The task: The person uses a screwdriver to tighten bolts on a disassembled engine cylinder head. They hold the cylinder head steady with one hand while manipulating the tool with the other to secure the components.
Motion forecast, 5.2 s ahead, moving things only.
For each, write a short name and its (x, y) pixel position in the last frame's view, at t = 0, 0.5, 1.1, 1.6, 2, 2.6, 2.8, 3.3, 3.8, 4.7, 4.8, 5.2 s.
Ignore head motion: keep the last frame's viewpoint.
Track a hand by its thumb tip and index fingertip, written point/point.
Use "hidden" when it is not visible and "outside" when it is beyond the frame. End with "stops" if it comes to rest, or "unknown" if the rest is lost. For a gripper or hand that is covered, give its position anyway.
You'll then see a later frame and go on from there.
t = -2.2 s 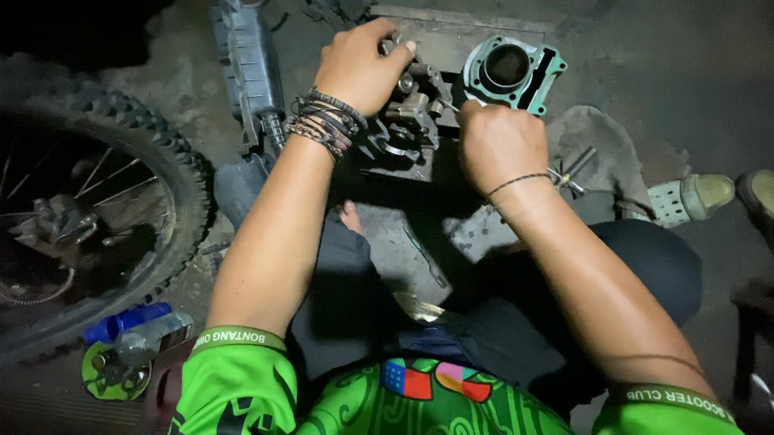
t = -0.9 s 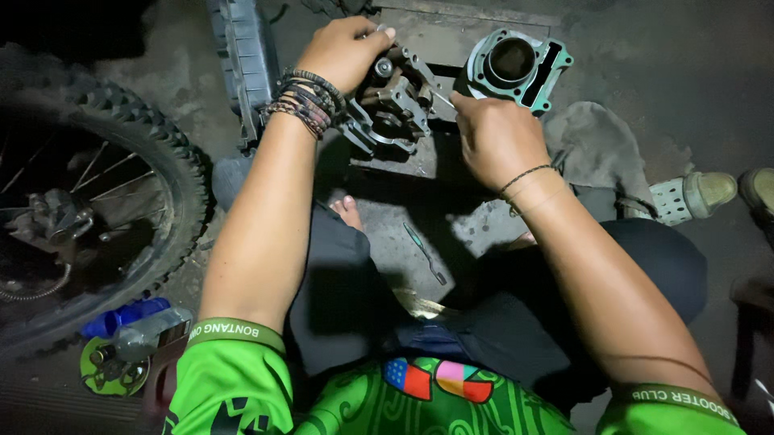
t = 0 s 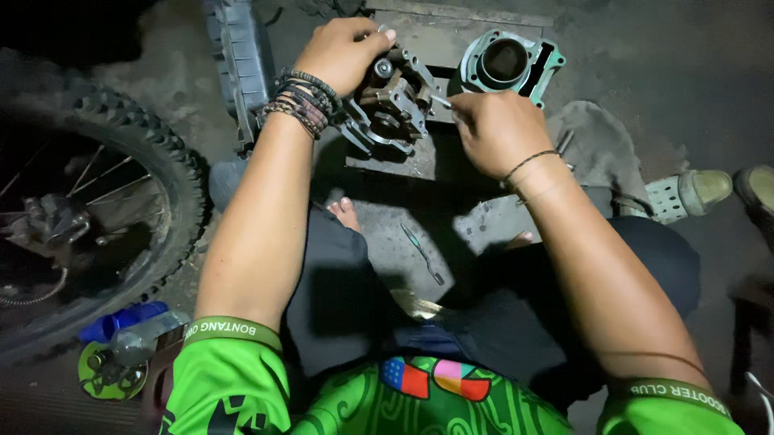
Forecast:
metal engine cylinder head: (389, 104) (391, 104) (394, 102) (395, 103) (395, 102) (396, 104) (389, 120) (385, 149) (400, 124) (424, 123) (424, 124) (412, 115)
T-handle screwdriver tool: (443, 103) (564, 150) (581, 147) (577, 149) (574, 144) (467, 65) (456, 83) (437, 111) (456, 106) (479, 159) (475, 159) (469, 138)
left hand: (390, 33)/(384, 35) (396, 34)/(390, 47) (398, 34)/(391, 36) (402, 35)/(390, 45) (403, 36)/(395, 34) (406, 38)/(389, 24) (409, 54)/(402, 64) (426, 95)/(386, 102) (425, 53)/(405, 60) (460, 81)/(426, 63) (461, 79)/(427, 59) (438, 39)/(410, 48)
right hand: (464, 115)/(456, 120) (469, 115)/(464, 121) (475, 97)/(466, 91) (480, 114)/(475, 116) (471, 111)/(462, 94) (478, 83)/(470, 77) (464, 100)/(451, 93) (427, 123)/(452, 141) (447, 115)/(470, 141) (497, 171)/(493, 167) (497, 172)/(487, 162) (492, 151)/(486, 138)

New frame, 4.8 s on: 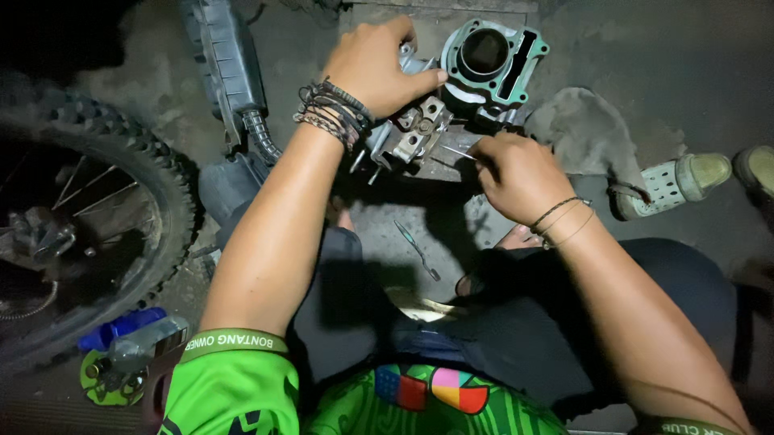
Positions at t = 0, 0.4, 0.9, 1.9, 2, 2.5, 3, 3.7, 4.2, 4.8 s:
metal engine cylinder head: (408, 120) (395, 111) (396, 109) (406, 110) (405, 110) (406, 112) stops
T-handle screwdriver tool: (462, 153) (454, 133) (584, 139) (591, 140) (595, 138) (591, 149) (587, 151) (588, 149) stops
left hand: (443, 72)/(408, 52) (416, 31)/(390, 41) (421, 28)/(374, 55) (430, 31)/(375, 48) (430, 32)/(375, 50) (431, 31)/(380, 52) (430, 35)/(385, 55) (437, 31)/(387, 53) stops
right hand: (485, 167)/(474, 157) (478, 146)/(472, 132) (476, 136)/(477, 127) (480, 140)/(478, 137) (484, 129)/(480, 124) (487, 138)/(480, 134) (479, 138)/(479, 132) (491, 142)/(482, 140) (484, 151)/(476, 139) (494, 145)/(476, 135)

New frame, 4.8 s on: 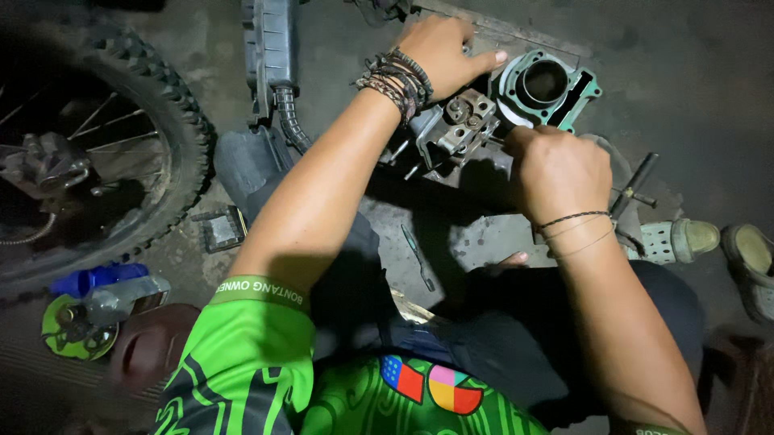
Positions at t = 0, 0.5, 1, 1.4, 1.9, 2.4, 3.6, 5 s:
T-handle screwdriver tool: (629, 193) (625, 197) (627, 199) (636, 202) (624, 193) (621, 191) (530, 165) (630, 193)
right hand: (534, 170)/(518, 157) (530, 170)/(517, 158) (524, 172)/(521, 166) (538, 169)/(528, 155) (523, 159)/(506, 151) (520, 167)/(504, 148) (545, 167)/(527, 162) (526, 173)/(501, 153)

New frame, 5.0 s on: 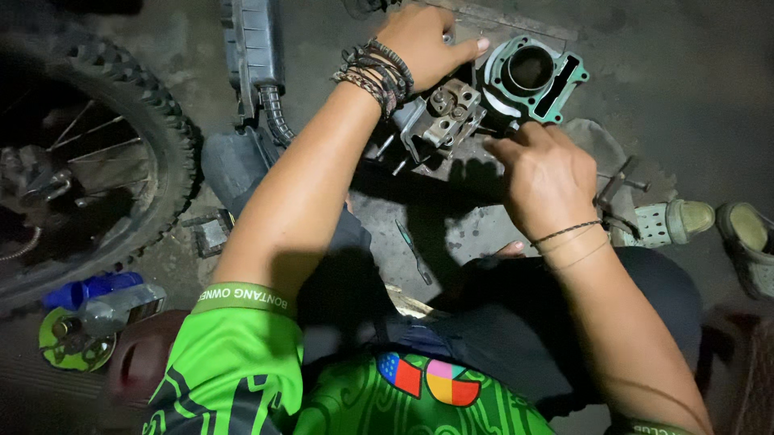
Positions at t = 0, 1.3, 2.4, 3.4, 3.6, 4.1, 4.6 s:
left hand: (486, 45)/(436, 55) (488, 47)/(432, 52) (496, 55)/(456, 46) (498, 60)/(459, 48) (497, 60)/(457, 47) (499, 58)/(449, 62) (498, 54)/(449, 57)
right hand: (514, 163)/(488, 144) (505, 153)/(487, 143) (512, 157)/(491, 142) (516, 178)/(483, 158) (511, 174)/(492, 166) (502, 167)/(484, 155) (508, 152)/(489, 145)

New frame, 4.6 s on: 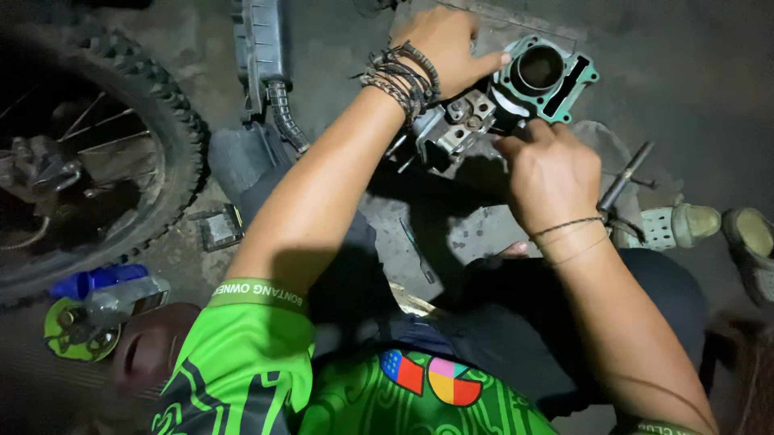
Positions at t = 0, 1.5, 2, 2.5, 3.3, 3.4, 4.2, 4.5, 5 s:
left hand: (509, 54)/(460, 56) (509, 57)/(458, 57) (511, 58)/(470, 47) (508, 53)/(453, 52) (507, 57)/(465, 48) (507, 54)/(467, 42) (509, 53)/(472, 40) (508, 52)/(456, 54) (505, 55)/(466, 38)
right hand: (516, 152)/(498, 145) (514, 173)/(493, 161) (509, 170)/(492, 156) (526, 164)/(500, 147) (523, 173)/(501, 161) (523, 168)/(507, 159) (529, 165)/(501, 148) (532, 163)/(503, 144) (518, 160)/(495, 142)

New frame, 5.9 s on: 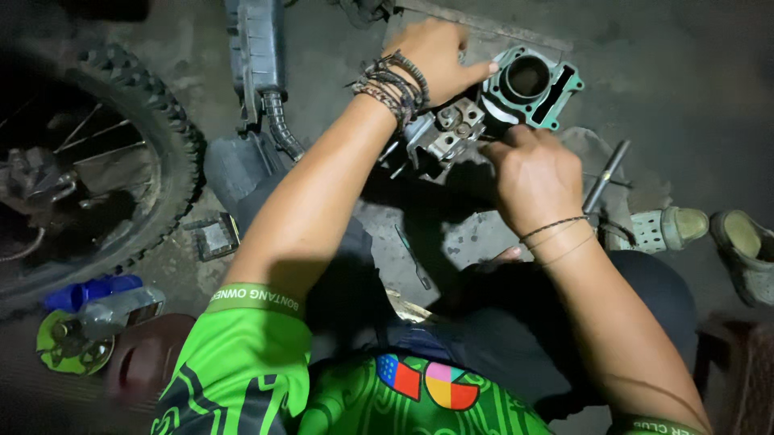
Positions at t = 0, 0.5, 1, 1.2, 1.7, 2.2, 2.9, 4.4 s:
T-handle screwdriver tool: (606, 176) (605, 181) (597, 181) (602, 177) (602, 182) (600, 183) (595, 176) (589, 181)
right hand: (503, 162)/(485, 150) (505, 169)/(492, 163) (499, 160)/(490, 168) (504, 155)/(497, 162) (508, 170)/(495, 160) (509, 174)/(495, 168) (504, 177)/(484, 168) (493, 175)/(480, 169)

